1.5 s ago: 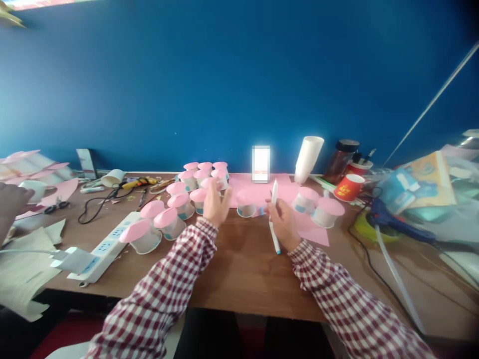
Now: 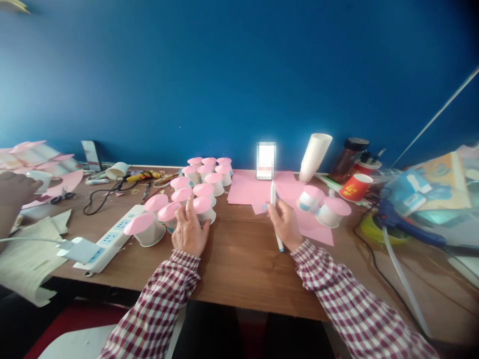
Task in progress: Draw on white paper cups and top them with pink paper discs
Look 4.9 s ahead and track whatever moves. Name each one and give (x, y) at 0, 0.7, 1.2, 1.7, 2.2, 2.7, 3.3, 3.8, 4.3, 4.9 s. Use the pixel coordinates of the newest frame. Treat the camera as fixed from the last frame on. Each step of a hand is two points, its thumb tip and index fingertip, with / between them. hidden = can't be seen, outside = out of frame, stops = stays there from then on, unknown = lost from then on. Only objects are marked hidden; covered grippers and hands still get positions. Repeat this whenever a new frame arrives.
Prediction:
white marker with pink end: (272, 195) (299, 182) (294, 186) (330, 173) (315, 182) (315, 180) (269, 181) (296, 188) stops
white paper cup with pink disc: (310, 199) (310, 199) (310, 199) (310, 199) (305, 200) (308, 196) (262, 197) (255, 193) (254, 196) (255, 198)
left hand: (206, 219)/(190, 197) (264, 210)/(266, 212) (259, 204)/(262, 202) (262, 205)/(265, 203) (262, 205)/(265, 204) (263, 205)/(265, 204) (273, 210)/(262, 190) (264, 199)/(256, 189) stops
right hand: (269, 204)/(266, 205) (294, 191)/(291, 191) (290, 194)/(286, 200) (316, 179)/(324, 185) (302, 195)/(315, 192) (306, 194)/(317, 190) (261, 199)/(270, 191) (280, 191)/(288, 197) unknown

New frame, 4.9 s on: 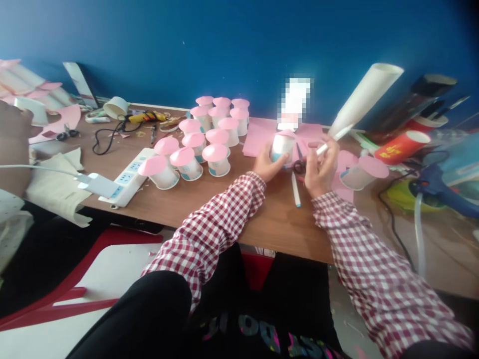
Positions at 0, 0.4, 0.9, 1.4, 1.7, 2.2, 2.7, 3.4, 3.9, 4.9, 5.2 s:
white marker with pink end: (334, 140) (328, 155) (327, 160) (328, 158) (324, 159) (320, 164) (314, 167) (312, 166) (314, 162) (313, 165) (326, 160)
left hand: (289, 154)/(281, 141) (287, 152)/(282, 142) (277, 139)/(283, 144) (277, 142)/(285, 144) (273, 139)/(285, 144) (281, 140)/(288, 146) (282, 141)/(287, 150) stops
right hand: (311, 150)/(321, 135) (328, 150)/(320, 147) (321, 151)/(319, 151) (312, 155)/(311, 158) (309, 156)/(308, 159) (302, 162)/(302, 160) (298, 164)/(298, 161) (297, 163)/(297, 161) (297, 160)/(298, 160) (295, 161)/(296, 161) (308, 156)/(306, 157)

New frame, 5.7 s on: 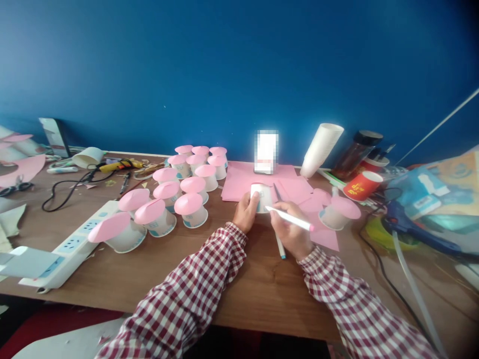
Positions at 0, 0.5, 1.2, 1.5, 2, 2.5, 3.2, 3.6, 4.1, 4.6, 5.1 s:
white marker with pink end: (290, 218) (290, 217) (290, 217) (290, 217) (289, 217) (301, 214) (293, 214) (292, 216) (292, 214) (288, 218) (289, 217)

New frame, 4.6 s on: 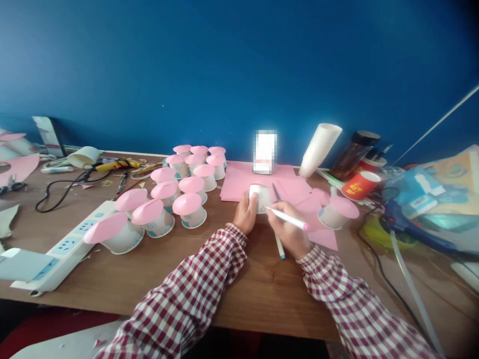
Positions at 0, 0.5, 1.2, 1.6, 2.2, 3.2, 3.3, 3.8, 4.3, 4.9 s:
white marker with pink end: (287, 217) (288, 217) (296, 213) (292, 215) (291, 215) (287, 216) (288, 216) (291, 214) stops
right hand: (270, 210)/(270, 210) (268, 211)/(271, 213) (278, 207)/(278, 205) (275, 210)/(276, 209) (273, 211)/(275, 208) (271, 210)/(271, 210) (270, 211)/(271, 211) (270, 210)/(274, 211) (277, 207)/(278, 204) (273, 210)/(273, 207)

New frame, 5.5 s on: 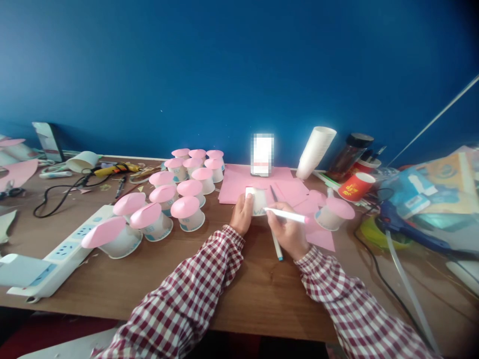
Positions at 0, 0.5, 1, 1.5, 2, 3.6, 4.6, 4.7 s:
white marker with pink end: (286, 214) (284, 218) (285, 215) (296, 210) (292, 213) (287, 214) (292, 214) (291, 213)
right hand: (269, 212)/(268, 210) (268, 212)/(267, 211) (268, 211)/(269, 210) (277, 206)/(277, 205) (272, 209)/(274, 209) (268, 210)/(270, 210) (274, 210)/(274, 206) (273, 211)/(274, 208)

